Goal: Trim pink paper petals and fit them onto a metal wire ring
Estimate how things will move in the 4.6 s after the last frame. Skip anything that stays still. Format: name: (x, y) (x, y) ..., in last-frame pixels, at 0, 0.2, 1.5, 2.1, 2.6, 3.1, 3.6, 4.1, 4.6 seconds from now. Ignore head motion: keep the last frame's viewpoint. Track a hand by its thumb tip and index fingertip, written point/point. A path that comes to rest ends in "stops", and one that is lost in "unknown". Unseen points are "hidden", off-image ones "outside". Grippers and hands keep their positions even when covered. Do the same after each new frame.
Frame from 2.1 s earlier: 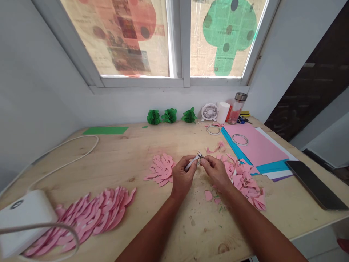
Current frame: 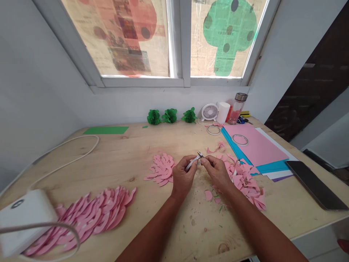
coiled silver wire ring: (192, 162) (192, 162) (192, 162) (192, 162) (190, 159) (195, 160) (200, 153) (198, 156) (198, 156)
small metal clippers: (201, 156) (201, 156) (206, 159) (207, 159) (215, 152) (222, 148) (220, 149) (212, 155) (199, 164)
left hand: (197, 163)/(197, 159) (198, 162)/(197, 159) (198, 163)/(198, 160) (199, 163)/(198, 159) (195, 160)/(195, 157) (199, 160)/(199, 157) (208, 157)/(210, 154) (196, 160)/(197, 156) (189, 165)/(190, 162)
right hand: (202, 160)/(202, 167) (202, 160)/(202, 167) (202, 160)/(205, 167) (203, 160)/(206, 167) (210, 154)/(212, 162) (219, 148)/(222, 158) (217, 150)/(219, 158) (207, 157)/(210, 162) (197, 167)/(202, 168)

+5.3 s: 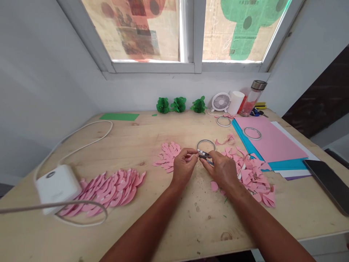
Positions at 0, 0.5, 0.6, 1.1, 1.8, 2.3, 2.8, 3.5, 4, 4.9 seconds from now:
right hand: (202, 159)/(209, 159) (202, 160)/(207, 160) (202, 160)/(208, 160) (201, 160)/(207, 160) (201, 161)/(207, 160) (202, 161)/(206, 160) (201, 162)/(206, 160) (201, 161)/(206, 160) (205, 158)/(211, 159) (211, 159)/(215, 155)

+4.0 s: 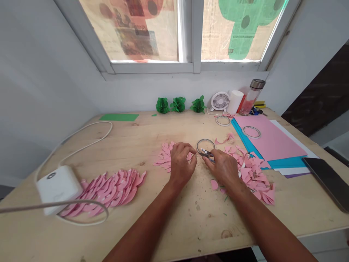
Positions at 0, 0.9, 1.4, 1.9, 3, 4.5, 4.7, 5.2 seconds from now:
curved pink paper petal: hidden hidden hidden hidden (191, 156) (198, 165) stops
left hand: (192, 155)/(196, 155) (193, 157)/(197, 157) (195, 156)/(198, 156) (197, 158)/(200, 158) (188, 159)/(189, 161) (204, 157)/(205, 157) (203, 158)/(202, 157) (203, 158)/(204, 160)
right hand: (205, 157)/(211, 158) (210, 158)/(214, 154) (208, 156)/(207, 157) (205, 159)/(203, 159) (207, 156)/(207, 158) (204, 157)/(204, 158) stops

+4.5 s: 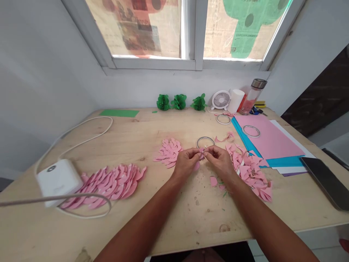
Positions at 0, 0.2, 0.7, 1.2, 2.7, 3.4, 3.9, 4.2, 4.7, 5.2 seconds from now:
left hand: (204, 154)/(205, 154) (204, 154)/(202, 154) (203, 155)/(204, 157) (203, 155)/(204, 157) (202, 156)/(205, 157) (203, 156)/(204, 158) (202, 156)/(204, 158) (201, 157)/(202, 159) (200, 155)/(200, 159) (203, 157)/(203, 160)

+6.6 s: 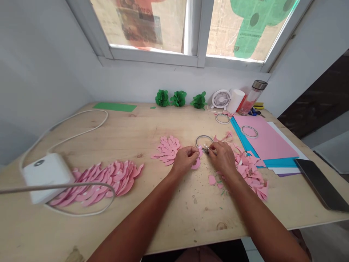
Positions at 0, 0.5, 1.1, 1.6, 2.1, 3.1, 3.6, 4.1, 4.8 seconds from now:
right hand: (210, 150)/(210, 150) (210, 148)/(210, 151) (211, 150)/(210, 152) (211, 150)/(210, 151) (211, 150)/(211, 151) (203, 153)/(203, 154) (205, 152)/(204, 153) (206, 150)/(206, 151) (204, 153)/(204, 154)

